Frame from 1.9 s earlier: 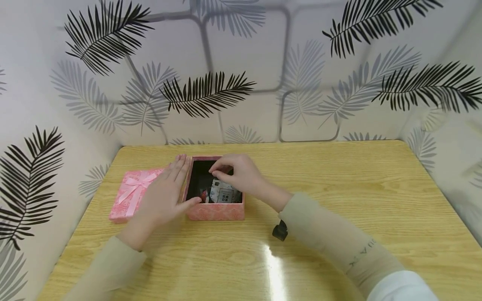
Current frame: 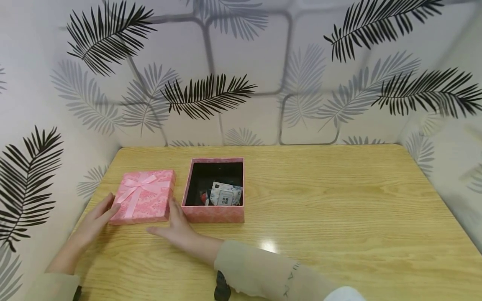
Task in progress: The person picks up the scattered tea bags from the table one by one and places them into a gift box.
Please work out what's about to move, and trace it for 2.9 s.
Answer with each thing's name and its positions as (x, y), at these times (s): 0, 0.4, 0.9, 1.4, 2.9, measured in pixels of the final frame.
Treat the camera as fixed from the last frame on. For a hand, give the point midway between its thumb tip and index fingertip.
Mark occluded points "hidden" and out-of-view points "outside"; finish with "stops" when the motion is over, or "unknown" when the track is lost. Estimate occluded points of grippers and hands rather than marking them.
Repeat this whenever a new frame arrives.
pink gift box lid with ribbon bow: (143, 196) (143, 196) (125, 182) (138, 160) (211, 175)
left hand: (127, 193) (128, 194) (115, 187) (128, 174) (193, 184)
right hand: (167, 205) (166, 207) (154, 201) (174, 175) (240, 191)

